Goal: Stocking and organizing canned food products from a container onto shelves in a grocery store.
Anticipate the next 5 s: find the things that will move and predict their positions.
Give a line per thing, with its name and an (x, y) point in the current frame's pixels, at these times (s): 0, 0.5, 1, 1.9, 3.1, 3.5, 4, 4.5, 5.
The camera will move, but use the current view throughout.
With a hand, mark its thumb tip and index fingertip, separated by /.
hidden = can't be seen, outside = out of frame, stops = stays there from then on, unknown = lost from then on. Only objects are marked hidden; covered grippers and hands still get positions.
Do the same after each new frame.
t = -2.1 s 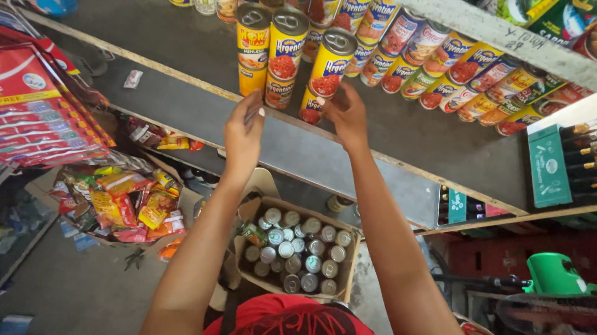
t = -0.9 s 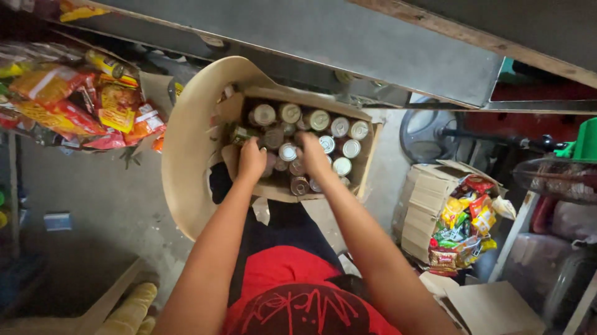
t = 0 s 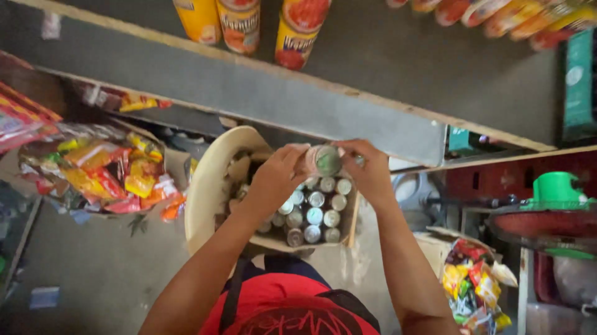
white Century tuna can: (322, 161) (374, 46) (346, 42) hidden (357, 74) (357, 74) (357, 74) (347, 81) (346, 82)
orange Lucky 7 can: hidden hidden hidden hidden (321, 184) (376, 173) (431, 53) (390, 42) (388, 33)
left hand: (307, 179)/(309, 149) (348, 86)/(341, 46) (333, 85)/(324, 40) (263, 203)/(260, 192) (314, 205)/(311, 173) (344, 172)/(343, 128) (350, 104)/(343, 43) (350, 103)/(329, 41) (353, 104)/(333, 37)
right hand: (344, 156)/(338, 144) (367, 65)/(397, 16) (343, 59)/(364, 12) (294, 189)/(291, 178) (343, 173)/(337, 163) (347, 184)/(371, 132) (376, 60)/outside (358, 54)/outside (347, 70)/outside

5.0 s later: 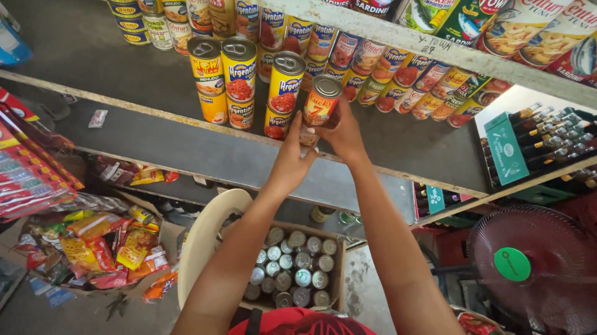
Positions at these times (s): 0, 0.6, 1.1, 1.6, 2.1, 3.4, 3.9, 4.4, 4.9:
white Century tuna can: hidden hidden (308, 278) (307, 275) (327, 214) (336, 127) (335, 139) stops
green Fresca tuna can: hidden hidden hidden hidden hidden hidden hidden (315, 287) (323, 255)
left hand: (316, 150)/(298, 111) (283, 187)/(281, 169) (293, 282)/(291, 274) (298, 282)/(301, 273) (323, 233)/(320, 209) (332, 158)/(323, 132) (298, 207)/(300, 198) (309, 293)/(306, 283) (315, 264)/(317, 243)
right hand: (310, 130)/(330, 90) (345, 163)/(356, 141) (318, 272)/(319, 268) (314, 271)/(315, 270) (343, 206)/(341, 202) (331, 138)/(341, 115) (367, 193)/(367, 186) (324, 288)/(324, 285) (333, 257)/(338, 259)

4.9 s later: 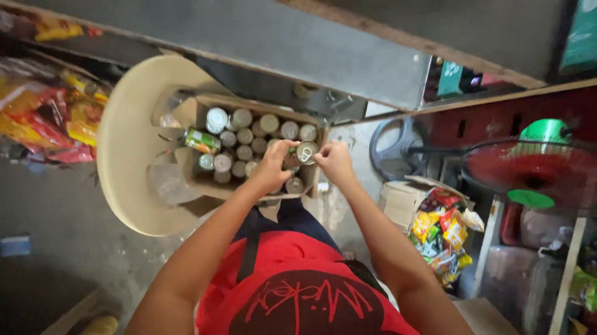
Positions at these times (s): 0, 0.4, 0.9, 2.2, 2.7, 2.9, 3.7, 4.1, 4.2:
green Fresca tuna can: (302, 154) (329, 111) hidden outside hidden hidden hidden outside outside
dark red Family's can: hidden hidden hidden hidden hidden hidden (292, 157) (325, 96) (350, 63)
left hand: (290, 167)/(295, 143) (323, 117)/(307, 67) outside outside (269, 124)/(265, 105) (275, 163)/(274, 153) (292, 172)/(290, 146) (331, 120)/(314, 83) (352, 84)/(330, 44)
right hand: (316, 155)/(322, 158) (352, 91)/(357, 87) outside outside (347, 99)/(354, 84) (320, 155)/(320, 147) (308, 155)/(310, 153) (341, 100)/(344, 78) (337, 94)/(362, 45)

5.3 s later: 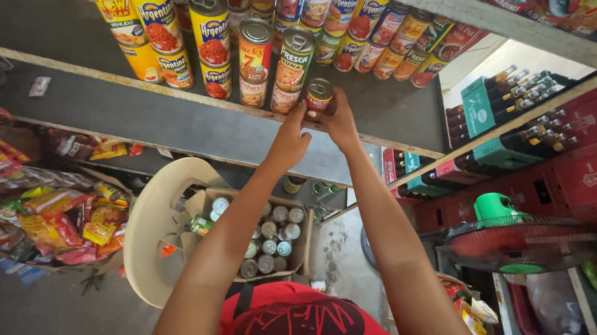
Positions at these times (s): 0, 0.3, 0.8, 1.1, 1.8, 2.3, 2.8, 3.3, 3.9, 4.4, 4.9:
dark red Family's can: (317, 98) (309, 111) (309, 111) (309, 111) (309, 111) (309, 111) (310, 112) (309, 112) (327, 119) (379, 116) (419, 105)
red Uni Pak squid can: hidden hidden (271, 281) (271, 283) (283, 217) (313, 152) (327, 75) (322, 79) (341, 84) (405, 83) (451, 71)
left hand: (307, 133)/(303, 99) (277, 173)/(278, 149) (260, 278)/(259, 271) (264, 286)/(268, 280) (281, 233)/(280, 211) (306, 171)/(299, 140) (316, 135)/(297, 92) (314, 133)/(295, 92) (331, 127)/(319, 92) (386, 109)/(383, 90) (433, 98)/(429, 84)
right hand: (312, 113)/(323, 87) (331, 138)/(345, 118) (277, 270)/(279, 264) (274, 280)/(273, 272) (299, 200)/(293, 201) (311, 175)/(325, 137) (320, 96)/(349, 63) (314, 101)/(342, 68) (329, 115)/(341, 95) (385, 114)/(400, 90) (423, 105)/(439, 82)

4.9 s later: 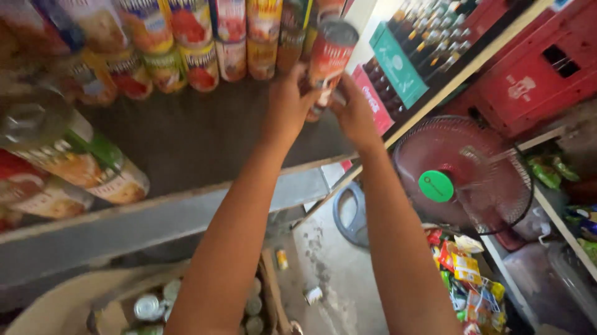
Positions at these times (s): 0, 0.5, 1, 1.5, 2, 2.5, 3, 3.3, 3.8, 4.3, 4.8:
white Century tuna can: (119, 184) (119, 184) (119, 184) (119, 184) (119, 184) (152, 187) (197, 167) (251, 135) (291, 101) (304, 89) (309, 73)
green Fresca tuna can: (58, 141) (58, 141) (58, 141) (58, 141) (58, 141) (116, 148) (181, 126) (253, 95) (304, 61) (316, 38) (322, 22)
dark red Family's can: (316, 102) (333, 84) (339, 73) (332, 69) (336, 81) (336, 81) (336, 81) (336, 81) (336, 81) (332, 76) (334, 72)
red Uni Pak squid can: (330, 55) (342, 58) (357, 19) (348, 28) (355, 37) (355, 37) (355, 37) (355, 37) (355, 37) (351, 30) (353, 23)
left hand: (326, 91)/(315, 74) (340, 60)/(328, 55) (350, 53)/(334, 41) (344, 68)/(321, 51) (136, 225)/(114, 207) (142, 201)/(87, 177) (197, 166)/(164, 142) (259, 138)/(232, 115) (304, 102)/(281, 85) (313, 77)/(292, 59) (322, 65)/(297, 46)
right hand: (320, 101)/(326, 69) (343, 73)/(352, 50) (343, 69)/(352, 56) (345, 78)/(347, 66) (291, 123)/(295, 107) (159, 197)/(158, 162) (207, 177)/(203, 151) (260, 149)/(262, 123) (299, 117)/(305, 94) (323, 96)/(340, 83) (341, 89)/(342, 78)

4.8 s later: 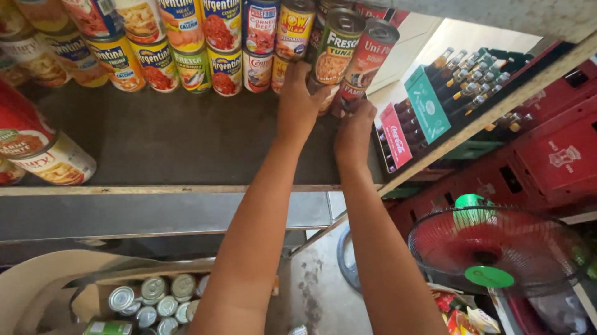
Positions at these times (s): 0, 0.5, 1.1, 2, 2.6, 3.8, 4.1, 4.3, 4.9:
white Century tuna can: (60, 161) (60, 161) (60, 161) (96, 170) (201, 140) (294, 91) (300, 90) (300, 92) (296, 103)
orange Lucky 7 can: (19, 126) (19, 126) (19, 126) (62, 121) (199, 99) (304, 51) (308, 50) (309, 52) (312, 60)
left hand: (333, 89)/(310, 68) (334, 90)/(308, 68) (14, 204)/outside (97, 162)/(64, 136) (215, 136)/(181, 119) (310, 86)/(282, 67) (313, 85)/(287, 66) (315, 87)/(287, 65) outside
right hand: (351, 116)/(353, 106) (350, 115)/(353, 107) (250, 134)/(258, 119) (121, 179)/(127, 156) (220, 155)/(228, 140) (294, 115)/(305, 109) (291, 121)/(305, 107) (290, 120)/(307, 101) (289, 122)/(297, 117)

